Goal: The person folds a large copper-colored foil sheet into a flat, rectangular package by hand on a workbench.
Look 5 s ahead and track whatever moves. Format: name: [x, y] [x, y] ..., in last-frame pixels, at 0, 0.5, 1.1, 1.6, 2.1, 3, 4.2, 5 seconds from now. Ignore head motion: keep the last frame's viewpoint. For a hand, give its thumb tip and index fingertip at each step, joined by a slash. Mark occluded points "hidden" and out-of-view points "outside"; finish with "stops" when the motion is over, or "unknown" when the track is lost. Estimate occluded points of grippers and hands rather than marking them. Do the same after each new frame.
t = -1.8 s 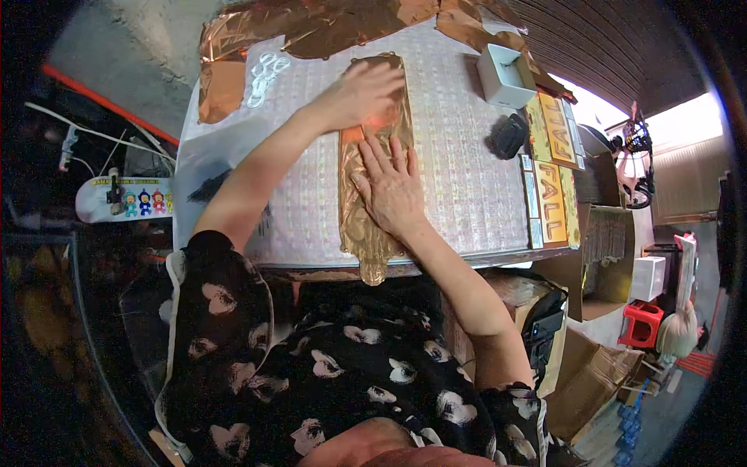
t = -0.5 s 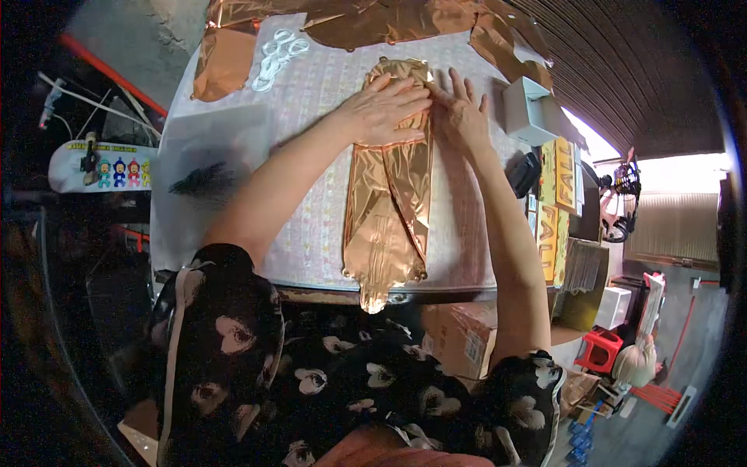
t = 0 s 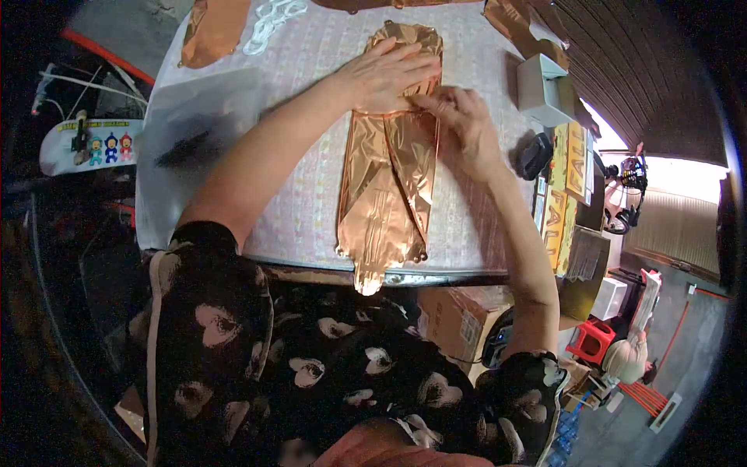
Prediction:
copper foil balloon sheet: [391, 149] [389, 152] [390, 152] [390, 151] [392, 154] [392, 154] [407, 82] [400, 80]
left hand: [420, 103]/[436, 66] [424, 104]/[438, 67] [425, 104]/[437, 67] [425, 105]/[439, 64] [379, 97]/[407, 86] [350, 137]/[394, 133] [383, 99]/[369, 115] [380, 113]/[353, 120]
right hand: [441, 118]/[423, 89] [426, 177]/[401, 157] [451, 154]/[431, 135] [450, 150]/[428, 140] [458, 153]/[428, 141] [455, 153]/[428, 140] [431, 142]/[435, 132] [428, 139]/[433, 132]

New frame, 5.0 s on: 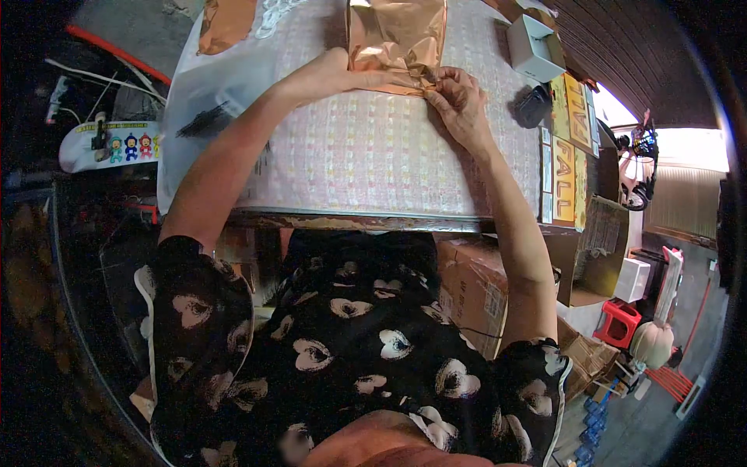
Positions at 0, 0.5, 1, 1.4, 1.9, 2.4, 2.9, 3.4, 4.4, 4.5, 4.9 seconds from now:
left hand: [379, 72]/[357, 84] [383, 67]/[373, 68] [359, 80]/[349, 80] [357, 81]/[347, 84] [355, 87]/[342, 90] [356, 92]/[343, 92] [356, 93]/[347, 90] [356, 91]/[346, 91] [355, 87]/[340, 88] [354, 77]/[338, 78] [370, 29]/[361, 27]
right hand: [428, 94]/[432, 89] [423, 102]/[430, 95] [424, 96]/[428, 86] [422, 95]/[429, 96] [425, 67]/[433, 69] [423, 49]/[442, 46] [422, 45]/[426, 39] [426, 38]/[429, 35] [395, 68]/[423, 43] stops

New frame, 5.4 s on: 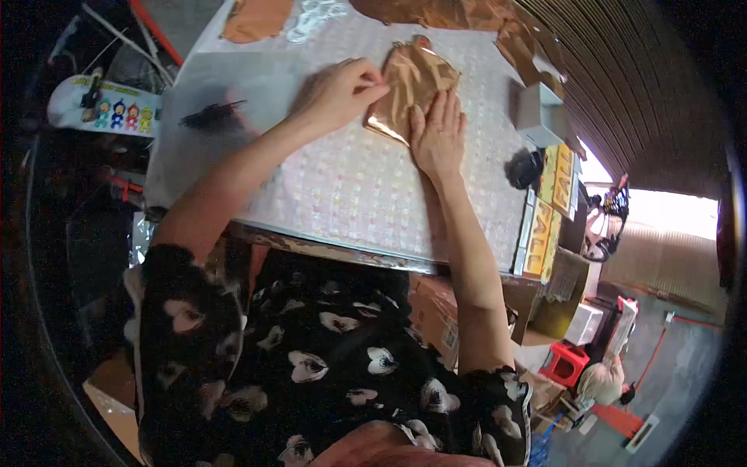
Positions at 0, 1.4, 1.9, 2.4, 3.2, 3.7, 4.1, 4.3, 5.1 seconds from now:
copper foil balloon sheet: [411, 91] [423, 93] [421, 94] [416, 97] [431, 71] [437, 145] [433, 145] [431, 143] [421, 138]
left hand: [381, 91]/[372, 78] [398, 117]/[404, 83] [392, 128]/[403, 86] [386, 129]/[406, 84] [396, 110]/[412, 58] [408, 110]/[427, 95] [449, 128]/[470, 120] [443, 128]/[464, 121] [435, 126]/[463, 104]
right hand: [416, 109]/[446, 91] [414, 108]/[448, 91] [415, 109]/[448, 93] [449, 81]/[458, 82] [469, 61]/[472, 67] [446, 195]/[454, 179] [449, 194]/[452, 179] [450, 194]/[452, 180] [428, 132]/[461, 111]

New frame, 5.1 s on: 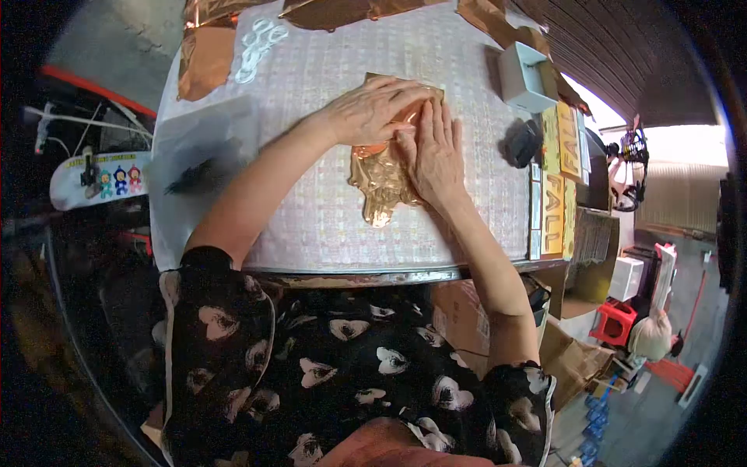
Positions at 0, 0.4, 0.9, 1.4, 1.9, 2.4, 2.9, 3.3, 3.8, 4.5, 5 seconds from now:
left hand: [407, 125]/[430, 93] [355, 73]/[361, 64] [369, 76]/[365, 71] [366, 72]/[367, 72] [364, 74]/[365, 73] [364, 71]/[362, 73] [381, 107]/[394, 81] [373, 110]/[390, 85] [374, 136]/[393, 89] [379, 142]/[402, 112] [378, 142]/[403, 113]

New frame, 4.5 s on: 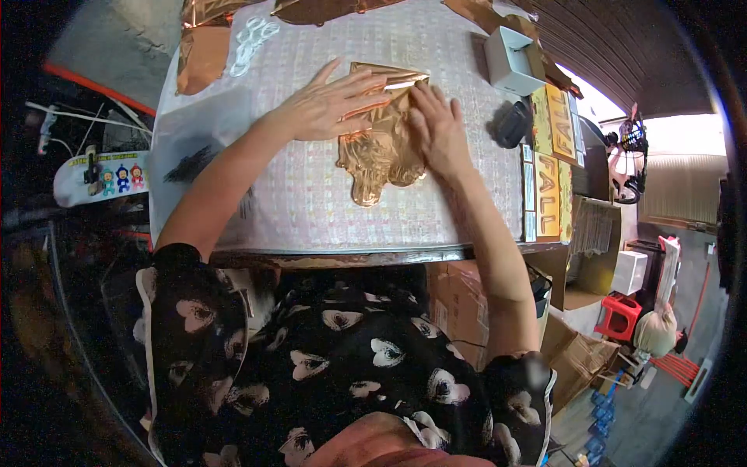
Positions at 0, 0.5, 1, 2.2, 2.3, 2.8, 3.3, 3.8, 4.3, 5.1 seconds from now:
left hand: [366, 125]/[388, 96] [366, 126]/[388, 97] [365, 130]/[386, 77] [339, 90]/[336, 83] [349, 83]/[340, 83] [360, 89]/[343, 82] [361, 87]/[352, 85] [361, 89]/[351, 80] [359, 91]/[354, 72] [357, 94]/[351, 70]
right hand: [409, 113]/[415, 87] [445, 106]/[434, 87] [434, 131]/[418, 120] [433, 136]/[418, 121] [433, 135]/[417, 121] [431, 135]/[419, 121] [437, 135]/[422, 118] [372, 102]/[386, 66] [366, 108]/[370, 73] [358, 109]/[365, 68]

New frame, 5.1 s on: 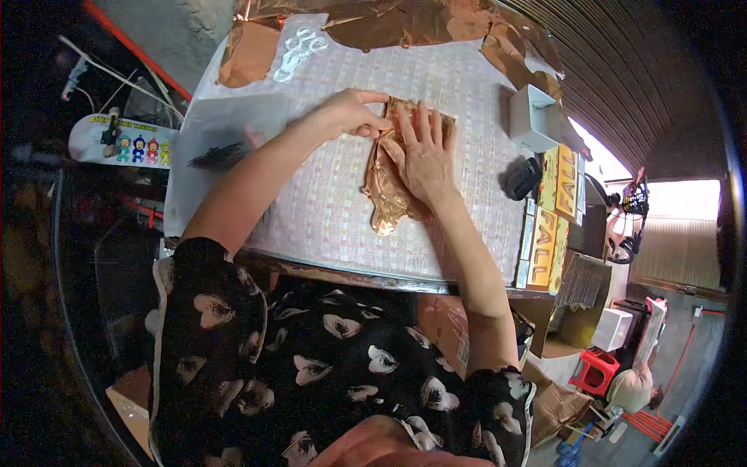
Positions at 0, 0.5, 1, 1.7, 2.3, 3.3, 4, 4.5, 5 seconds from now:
left hand: [390, 126]/[387, 102] [388, 125]/[387, 101] [389, 125]/[386, 102] [392, 125]/[388, 102] [390, 124]/[386, 101] [395, 105]/[400, 97] [385, 135]/[399, 107] stops

